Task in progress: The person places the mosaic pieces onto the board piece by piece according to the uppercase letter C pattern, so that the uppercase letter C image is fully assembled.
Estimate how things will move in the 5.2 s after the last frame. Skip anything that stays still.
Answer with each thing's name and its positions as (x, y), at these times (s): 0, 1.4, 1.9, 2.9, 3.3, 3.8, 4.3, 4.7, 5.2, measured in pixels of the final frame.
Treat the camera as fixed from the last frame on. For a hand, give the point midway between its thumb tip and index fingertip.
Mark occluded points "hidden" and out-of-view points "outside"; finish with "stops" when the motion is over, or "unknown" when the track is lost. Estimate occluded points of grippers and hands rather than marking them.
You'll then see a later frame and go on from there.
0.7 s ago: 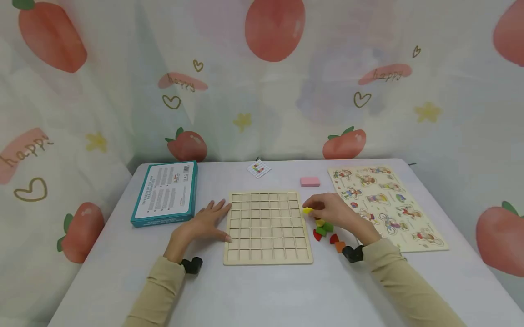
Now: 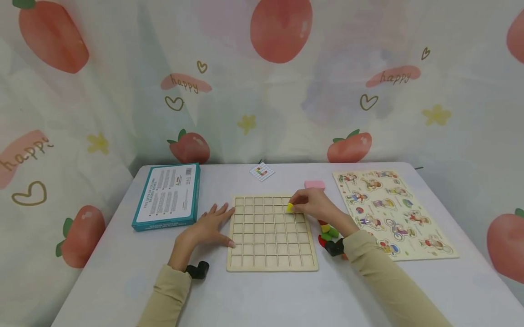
yellow quarter-circle tile: (291, 208) (278, 209) stops
red square tile: hidden hidden (323, 221) (322, 219) (321, 219) (318, 215) (303, 208) (290, 208) (278, 207)
right hand: (300, 206) (291, 206) (309, 207) (332, 219) (331, 218) (328, 215) (314, 207) (300, 205) (289, 205)

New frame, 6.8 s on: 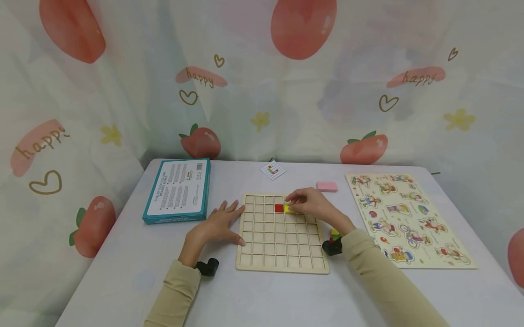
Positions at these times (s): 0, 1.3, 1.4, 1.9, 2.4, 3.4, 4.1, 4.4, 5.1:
yellow quarter-circle tile: (334, 232) (335, 231) (335, 231) (333, 232) (333, 231) (298, 216) (278, 207) (273, 207) (269, 208)
right hand: (297, 205) (342, 229) (343, 230) (340, 232) (337, 231) (307, 213) (289, 205) (283, 203) (279, 206)

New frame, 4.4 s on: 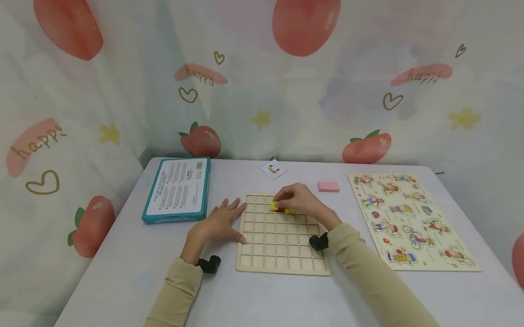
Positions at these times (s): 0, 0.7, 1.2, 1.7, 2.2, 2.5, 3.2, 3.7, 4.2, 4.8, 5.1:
green square tile: hidden hidden hidden hidden hidden hidden (349, 236) (350, 235) (345, 232) (313, 219) (299, 212)
right hand: (284, 203) (280, 206) (280, 206) (298, 206) (315, 217) (328, 226) (354, 233) (356, 236) (352, 229) (322, 216) (310, 209)

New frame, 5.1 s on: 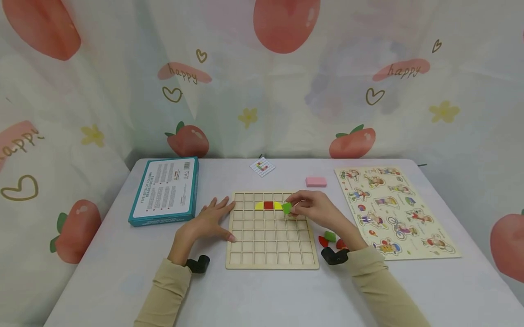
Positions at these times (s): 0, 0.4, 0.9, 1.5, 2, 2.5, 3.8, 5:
green square tile: (287, 208) (274, 205) (261, 200) (259, 205) (259, 212) stops
right hand: (298, 205) (285, 204) (273, 200) (270, 203) (269, 210) (268, 213) (285, 199) (332, 224)

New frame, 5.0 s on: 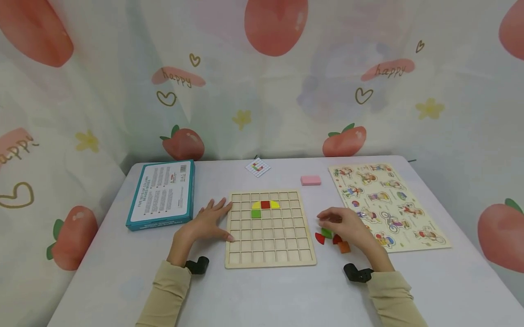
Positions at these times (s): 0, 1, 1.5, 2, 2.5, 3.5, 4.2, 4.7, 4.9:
green square tile: (327, 233) (326, 232) (316, 229) (298, 222) (281, 219) (259, 221) stops
right hand: (327, 220) (333, 230) (322, 222) (307, 218) (292, 218) (269, 221) (269, 223) (287, 221) (295, 224)

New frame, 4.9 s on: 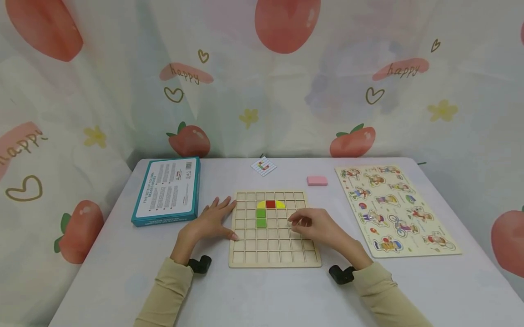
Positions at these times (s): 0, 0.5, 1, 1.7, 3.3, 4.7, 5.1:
red quarter-circle tile: hidden hidden (325, 238) (325, 240) (301, 232) (262, 232) (262, 233)
right hand: (301, 225) (320, 232) (333, 238) (335, 241) (308, 232) (271, 231) (271, 230)

